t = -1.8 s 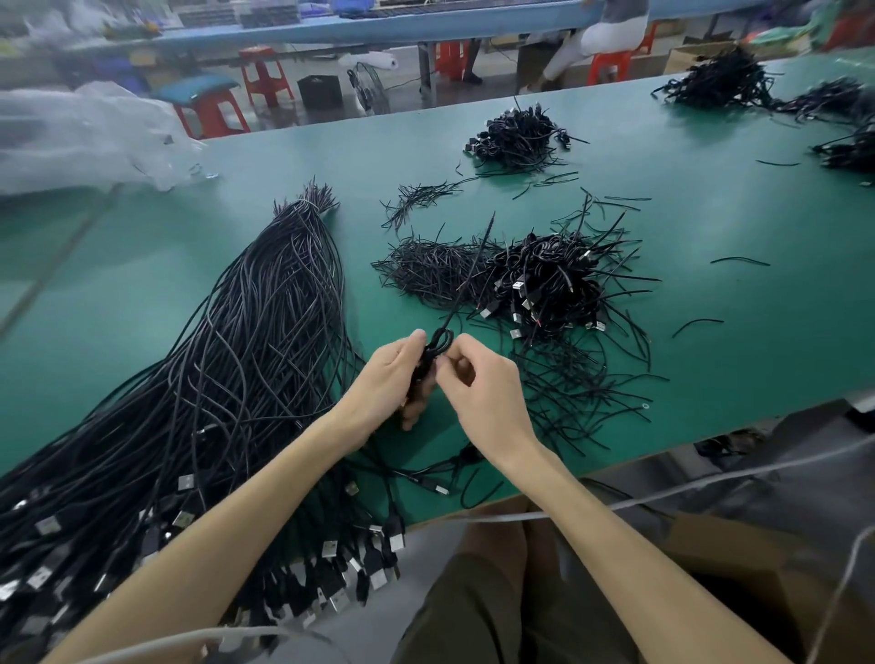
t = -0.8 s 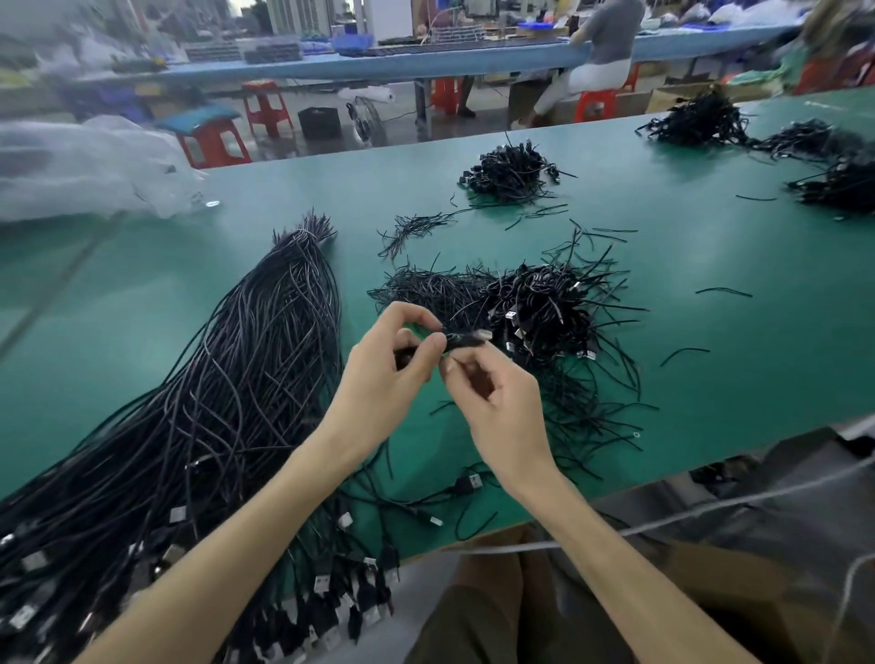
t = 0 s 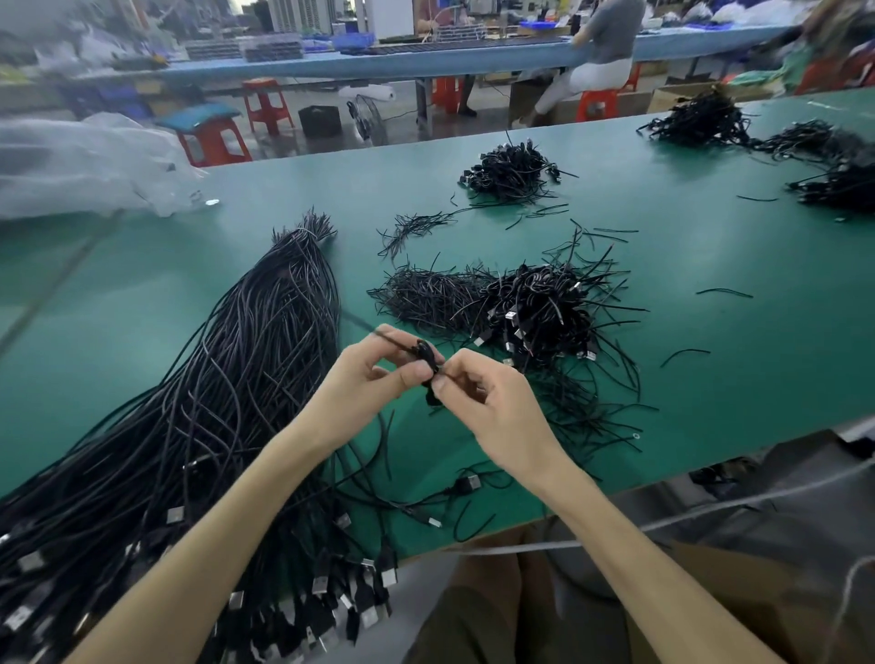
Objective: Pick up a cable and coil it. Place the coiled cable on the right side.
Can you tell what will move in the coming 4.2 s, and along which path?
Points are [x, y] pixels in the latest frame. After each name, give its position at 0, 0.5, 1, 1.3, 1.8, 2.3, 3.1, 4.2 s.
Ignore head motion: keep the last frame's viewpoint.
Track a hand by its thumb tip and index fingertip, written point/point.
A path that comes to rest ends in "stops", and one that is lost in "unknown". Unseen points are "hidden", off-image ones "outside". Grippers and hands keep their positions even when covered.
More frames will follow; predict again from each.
black USB cable: [429, 368] [444, 367] [541, 302] hidden hidden hidden hidden hidden
black USB cable: hidden hidden hidden hidden [422, 355] [410, 334] [390, 377] [388, 350]
left hand: [431, 366]/[434, 360] [398, 343]/[396, 372] [341, 378]/[310, 387] [332, 356]/[320, 368] [441, 384]/[429, 405] [319, 311]/[341, 293] [293, 283]/[303, 318] [374, 340]/[427, 336]
right hand: [435, 378]/[447, 399] [461, 357]/[467, 377] [559, 285]/[550, 290] [546, 304]/[569, 285] [453, 391]/[423, 393] [473, 375]/[454, 392] [464, 388]/[453, 411] [411, 342]/[401, 387]

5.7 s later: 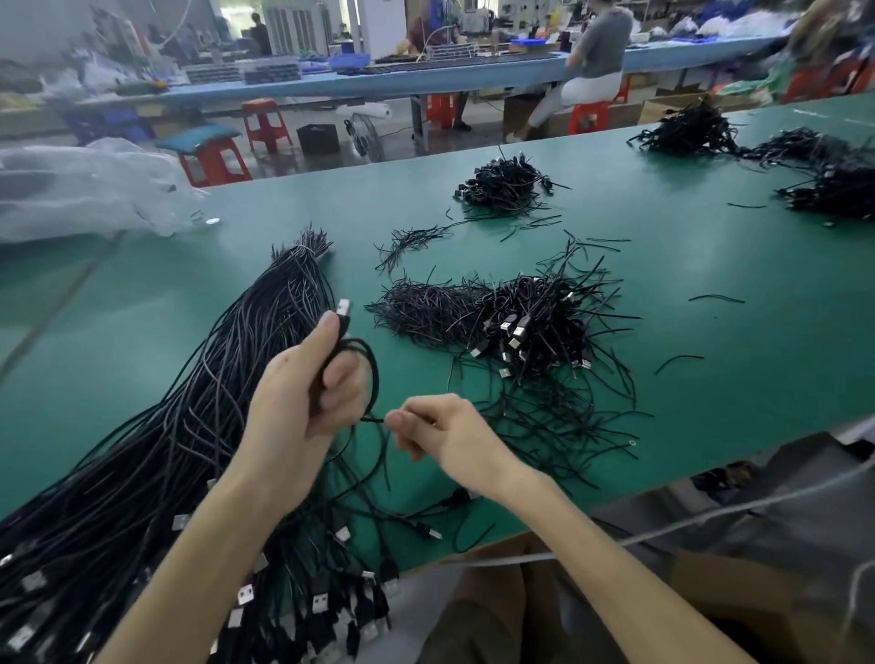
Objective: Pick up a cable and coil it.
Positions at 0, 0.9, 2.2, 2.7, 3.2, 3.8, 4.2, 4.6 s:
black USB cable: [355, 370] [359, 392] [436, 390] [514, 360] [519, 356] [497, 366] stops
black twist tie: hidden hidden hidden [456, 407] [455, 383] [502, 381] [488, 381] [491, 385]
left hand: [337, 317]/[334, 387] [339, 354]/[384, 397] [377, 393]/[382, 395] [452, 407]/[437, 402] [448, 393]/[446, 399] [500, 384]/[500, 381] [477, 379]/[487, 381] [487, 391]/[497, 340]
right hand: [385, 408]/[403, 449] [367, 411]/[371, 454] [457, 395]/[450, 388] [513, 366]/[502, 381] [517, 365]/[513, 385] [510, 387]/[496, 398] [494, 383]/[484, 395] [499, 378]/[488, 396]

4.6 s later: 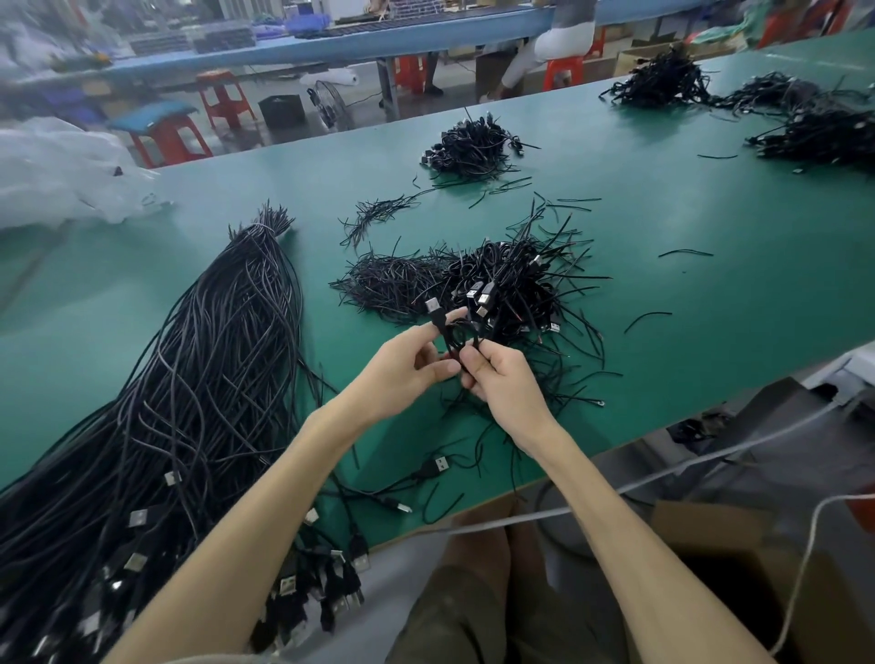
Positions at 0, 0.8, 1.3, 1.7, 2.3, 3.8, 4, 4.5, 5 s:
black USB cable: [458, 338] [461, 345] [446, 345] [443, 342] [459, 336] [471, 335] [463, 335] [449, 367] [447, 359]
left hand: [454, 362]/[461, 309] [463, 383]/[495, 296] [463, 375]/[480, 343] [445, 365]/[456, 348] [449, 356]/[454, 352] [464, 358]/[461, 370] [460, 365]/[450, 368] [464, 369]/[446, 393] [433, 344]/[420, 355]
right hand: [465, 348]/[457, 366] [455, 354]/[442, 376] [455, 357]/[451, 380] [455, 355]/[455, 367] [470, 341]/[463, 359] [486, 334]/[480, 350] [483, 339]/[475, 350] [462, 353]/[457, 352] [470, 341]/[449, 350]

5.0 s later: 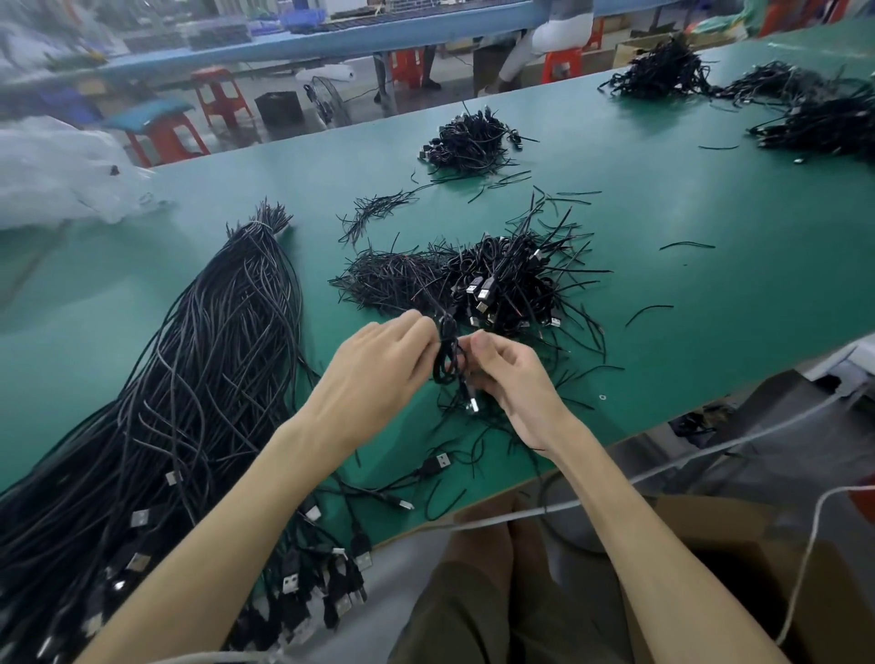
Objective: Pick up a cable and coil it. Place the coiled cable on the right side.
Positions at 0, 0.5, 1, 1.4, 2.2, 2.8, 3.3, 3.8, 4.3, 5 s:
black USB cable: [448, 355] [452, 360] [475, 359] [472, 345] [499, 272] [515, 243] [493, 245] hidden hidden hidden
black USB cable: hidden hidden hidden hidden hidden [328, 346] [372, 318] [429, 309] [409, 344] [370, 385]
black twist tie: [450, 346] [447, 357] [468, 354] [466, 363] hidden hidden hidden hidden hidden hidden
left hand: [434, 340]/[421, 351] [428, 354]/[431, 368] [461, 343]/[451, 355] [456, 368]/[452, 383] [343, 400]/[302, 399] [340, 365]/[335, 384] [387, 331]/[384, 349] [416, 337]/[432, 323] [360, 334]/[372, 335] [361, 400]/[359, 438]
right hand: [471, 336]/[450, 346] [452, 369]/[449, 342] [480, 326]/[453, 362] [465, 360]/[471, 353] [502, 237]/[495, 255] [488, 260]/[521, 213] [500, 265]/[493, 232] [435, 318]/[384, 251] [450, 364]/[459, 378] [384, 364]/[425, 391]

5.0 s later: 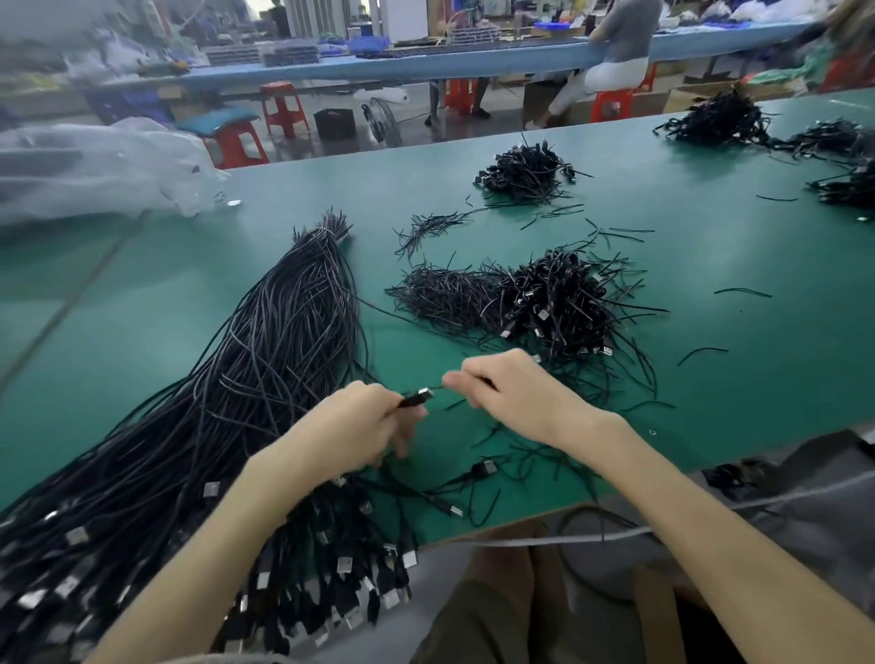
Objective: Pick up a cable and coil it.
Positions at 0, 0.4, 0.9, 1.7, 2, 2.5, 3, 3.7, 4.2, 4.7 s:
black USB cable: [428, 392] [391, 362] [397, 349] [395, 359] [401, 368] [434, 369] [436, 409] [441, 375] [425, 374] [421, 372]
left hand: [417, 405]/[411, 441] [373, 316]/[427, 313] [392, 341]/[412, 330] [375, 319]/[417, 325] [379, 322]/[399, 351] [427, 361]/[448, 372] [440, 423]/[434, 416] [435, 376]/[424, 407] [418, 384]/[417, 408] [417, 384]/[414, 409]
right hand: [445, 373]/[480, 403] [403, 378]/[421, 413] [425, 344]/[436, 383] [415, 365]/[427, 408] [399, 401]/[400, 344] [428, 394]/[427, 364] [474, 410]/[444, 404] [468, 393]/[454, 347] [530, 393]/[535, 396] [547, 392]/[540, 381]

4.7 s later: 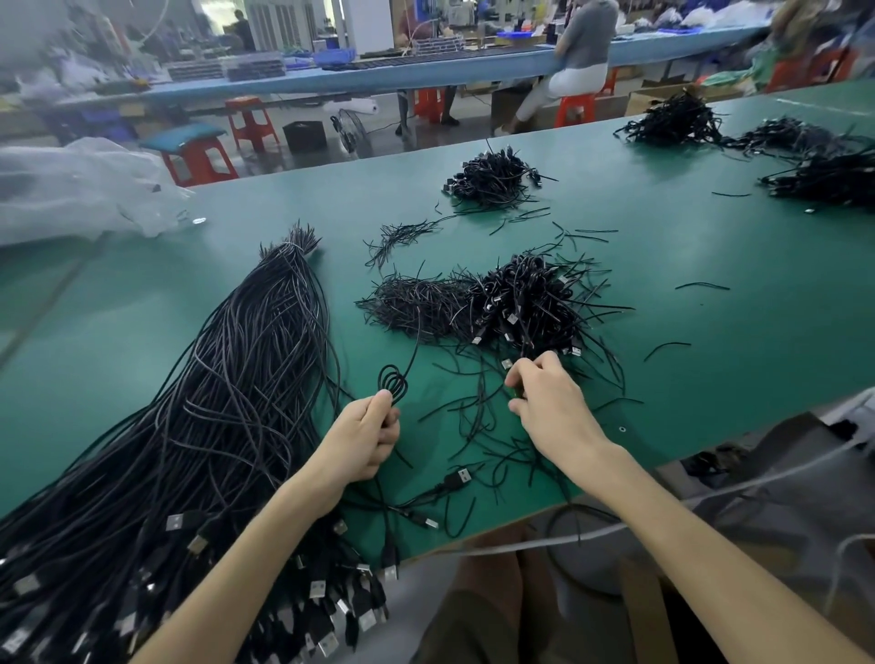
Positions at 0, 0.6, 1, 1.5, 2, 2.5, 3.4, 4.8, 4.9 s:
black USB cable: [391, 385] [387, 382] [385, 381] [383, 381] [393, 375] [417, 365] [412, 371] [406, 381] [405, 382]
black twist tie: hidden [523, 383] [522, 381] [523, 379] [462, 367] [430, 379] [415, 389] [404, 395] [404, 395]
left hand: [388, 397]/[385, 423] [385, 393]/[385, 421] [384, 393]/[383, 419] [381, 391]/[383, 420] [389, 384]/[387, 415] [410, 365]/[416, 405] [397, 366]/[403, 408] [389, 373]/[388, 416] [389, 373]/[387, 414]
right hand: [520, 396]/[512, 386] [526, 392]/[526, 373] [529, 390]/[531, 363] [528, 383]/[534, 361] [470, 379]/[466, 356] [431, 374]/[449, 363] [416, 386]/[426, 359] [406, 393]/[416, 402] [406, 393]/[416, 411]

